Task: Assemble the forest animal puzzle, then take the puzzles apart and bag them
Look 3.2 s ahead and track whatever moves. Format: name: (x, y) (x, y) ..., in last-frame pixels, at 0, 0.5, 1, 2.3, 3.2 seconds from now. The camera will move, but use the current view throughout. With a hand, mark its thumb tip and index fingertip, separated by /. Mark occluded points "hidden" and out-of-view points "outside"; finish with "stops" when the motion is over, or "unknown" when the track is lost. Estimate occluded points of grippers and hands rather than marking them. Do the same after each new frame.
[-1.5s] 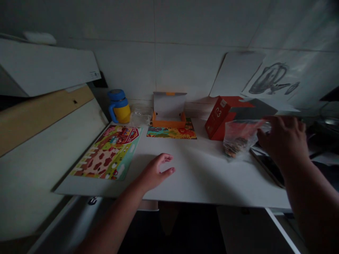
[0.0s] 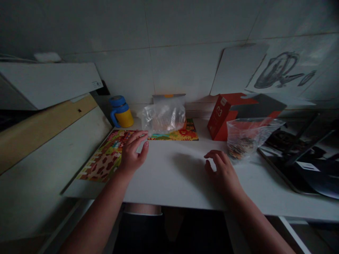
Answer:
empty clear plastic bag: (163, 117) (173, 129) hidden (169, 107) (171, 112)
small orange cardboard box: (169, 120) (169, 120) (169, 120) (164, 111) (165, 112)
forest animal jigsaw puzzle: (173, 133) (173, 133) (173, 133) (171, 134) (175, 148)
left hand: (149, 143)/(151, 136) (151, 112)/(151, 116) unknown
right hand: (208, 162)/(205, 158) (207, 162)/(204, 158) (206, 162)/(203, 158) (172, 154)/(175, 140) (176, 150)/(177, 138)

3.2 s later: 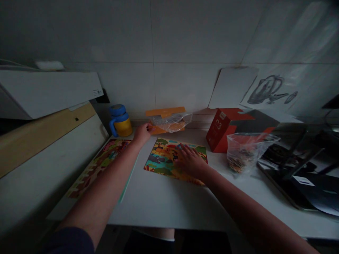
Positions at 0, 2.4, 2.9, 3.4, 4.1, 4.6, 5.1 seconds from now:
empty clear plastic bag: (172, 123) hidden (107, 164) stops
small orange cardboard box: (167, 123) (169, 132) stops
forest animal jigsaw puzzle: (177, 160) (178, 171) stops
right hand: (177, 162)/(178, 150) (161, 235)/(153, 223) (180, 196)/(177, 178) (180, 192)/(181, 174) (192, 150)/(191, 148) (198, 157)/(196, 151) (200, 160)/(198, 153)

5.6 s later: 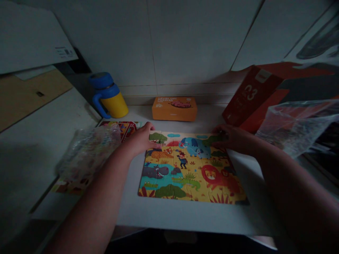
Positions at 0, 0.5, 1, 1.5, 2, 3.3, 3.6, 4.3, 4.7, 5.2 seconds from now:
bunch of puzzle pieces with green top: hidden (216, 137) (217, 136) (211, 133) (205, 139) (223, 191) (221, 243) (223, 155) (230, 166) (225, 160)
cream and green treetop puzzle pieces: (157, 137) (158, 136) (158, 136) (164, 135) (167, 138) (171, 142) (169, 134) (161, 156) (152, 173) (167, 164)
left hand: (161, 145)/(155, 132) (161, 141)/(158, 134) (159, 143)/(158, 136) (167, 137)/(166, 131) (170, 144)/(166, 135) (174, 142)/(171, 139) (173, 135)/(171, 132) (164, 156)/(164, 148) (155, 170)/(156, 162) (168, 161)/(168, 151)
right hand: (213, 143)/(213, 134) (209, 140)/(209, 135) (210, 141)/(211, 134) (205, 135)/(204, 129) (200, 144)/(203, 135) (227, 201)/(214, 190) outside (221, 159)/(216, 150) (229, 169)/(224, 159) (222, 164)/(218, 154)

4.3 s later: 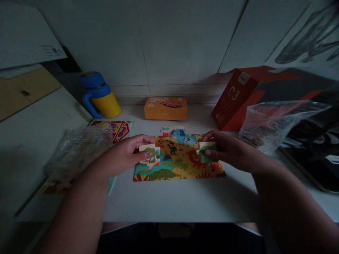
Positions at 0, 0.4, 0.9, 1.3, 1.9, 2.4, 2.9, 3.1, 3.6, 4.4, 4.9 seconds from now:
bunch of puzzle pieces with green top: (208, 152) (216, 162) (210, 156) (188, 139) (193, 138) (186, 142) (188, 139) (184, 140) (184, 138) (191, 138) (190, 140)
cream and green treetop puzzle pieces: (149, 154) (142, 169) (155, 158) (170, 136) (171, 138) (174, 142) (172, 136) (175, 135) (177, 135) (180, 138) hidden
left hand: (153, 154)/(154, 146) (145, 168)/(146, 160) (158, 158)/(158, 149) (176, 138)/(174, 132) (176, 142)/(175, 137) (180, 142)/(175, 138) (175, 139)/(176, 135) (174, 137)/(177, 134) (175, 138)/(179, 133) (181, 143)/(182, 141) (173, 141)/(175, 131)
right hand: (205, 155)/(202, 147) (214, 165)/(211, 156) (208, 160)/(205, 151) (186, 144)/(191, 139) (187, 139)/(194, 138) (186, 143)/(192, 143) (186, 141)/(192, 138) (183, 143)/(188, 139) (183, 141)/(190, 136) (184, 139)/(184, 130) (190, 143)/(183, 137)

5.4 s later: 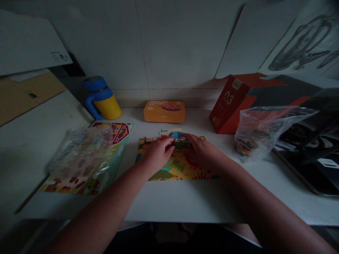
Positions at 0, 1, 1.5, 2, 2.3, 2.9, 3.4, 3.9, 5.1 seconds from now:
bunch of puzzle pieces with green top: (182, 143) (199, 135) (183, 153) (182, 154) (182, 155) (179, 153) (179, 161) (200, 131) (191, 136)
leafy corner puzzle piece: hidden (138, 178) (138, 178) (135, 178) (145, 172) (169, 158) (176, 170) hidden hidden
yellow and red puzzle piece: hidden (200, 175) (200, 175) (200, 175) (200, 175) (200, 175) (200, 175) (200, 175) (201, 163)
left hand: (174, 147)/(177, 141) (164, 146)/(167, 145) (137, 180)/(145, 167) (134, 175)/(144, 165) (126, 171)/(137, 161) (175, 167)/(173, 167) (183, 178)/(179, 178) (188, 183)/(188, 176) (197, 163)/(202, 163)
right hand: (185, 149)/(180, 135) (199, 140)/(200, 139) (184, 155)/(187, 154) (183, 157)/(185, 155) (183, 157)/(186, 155) (181, 158)/(179, 152) (181, 163)/(176, 158) (198, 133)/(197, 131) (191, 137)/(192, 136)

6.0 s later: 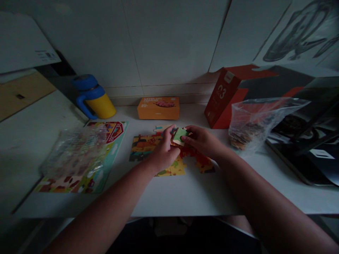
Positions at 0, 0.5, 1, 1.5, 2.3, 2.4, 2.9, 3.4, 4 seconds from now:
yellow puzzle piece with green marks: (177, 169) (177, 169) (177, 169) (182, 152) (174, 143) (174, 143) hidden hidden hidden

